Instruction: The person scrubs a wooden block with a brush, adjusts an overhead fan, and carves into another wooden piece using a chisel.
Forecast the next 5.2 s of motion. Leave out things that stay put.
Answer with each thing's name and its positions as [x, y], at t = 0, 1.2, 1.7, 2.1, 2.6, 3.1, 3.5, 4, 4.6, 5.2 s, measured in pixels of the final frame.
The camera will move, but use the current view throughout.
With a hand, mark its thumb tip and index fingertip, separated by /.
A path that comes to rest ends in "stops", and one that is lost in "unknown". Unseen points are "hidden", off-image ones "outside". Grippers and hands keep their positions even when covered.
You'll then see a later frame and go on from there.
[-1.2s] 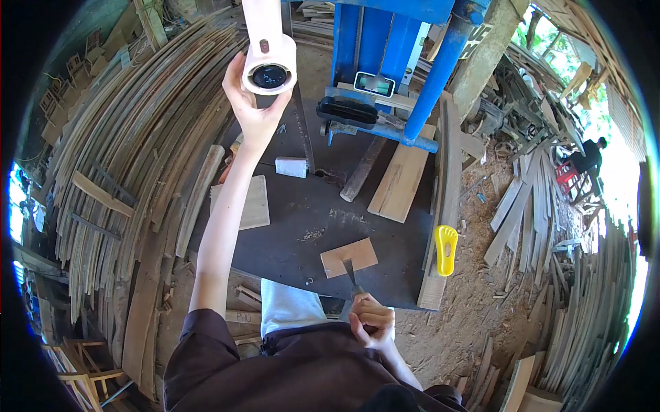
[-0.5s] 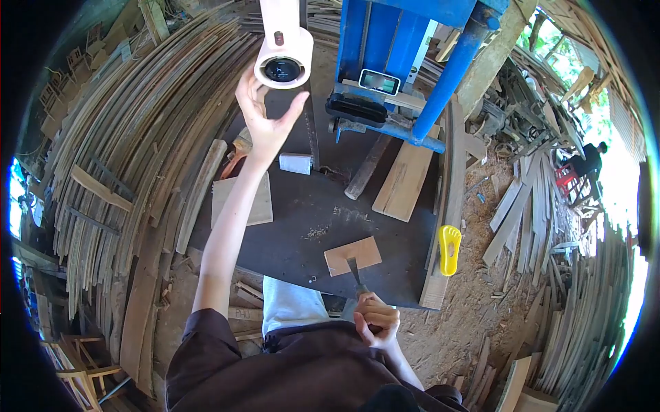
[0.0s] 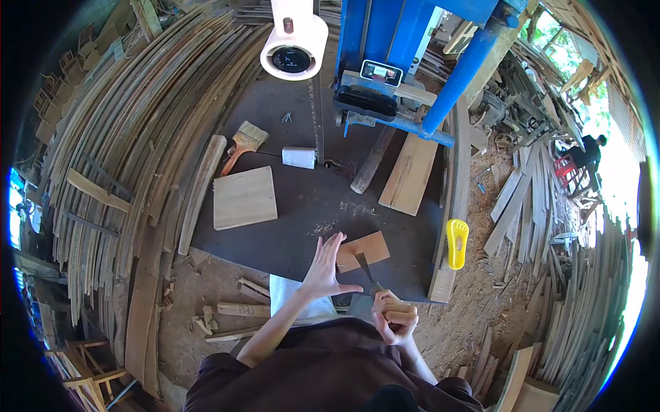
wooden-handled chisel: [376, 287] [377, 283] [377, 291] [373, 285] [366, 283] [364, 284] [363, 285] [363, 277] stops
left hand: [360, 282]/[336, 232] [353, 272]/[331, 233] [353, 271]/[327, 232] [354, 271]/[328, 233] [349, 266]/[324, 231] stops
right hand: [375, 314]/[385, 325] [381, 303]/[387, 318] [382, 309]/[389, 325] [377, 301]/[385, 317] [366, 304]/[378, 318] [368, 309]/[379, 322] [364, 311]/[376, 323] [370, 299]/[382, 313] [365, 296]/[376, 310] [369, 293]/[379, 309]

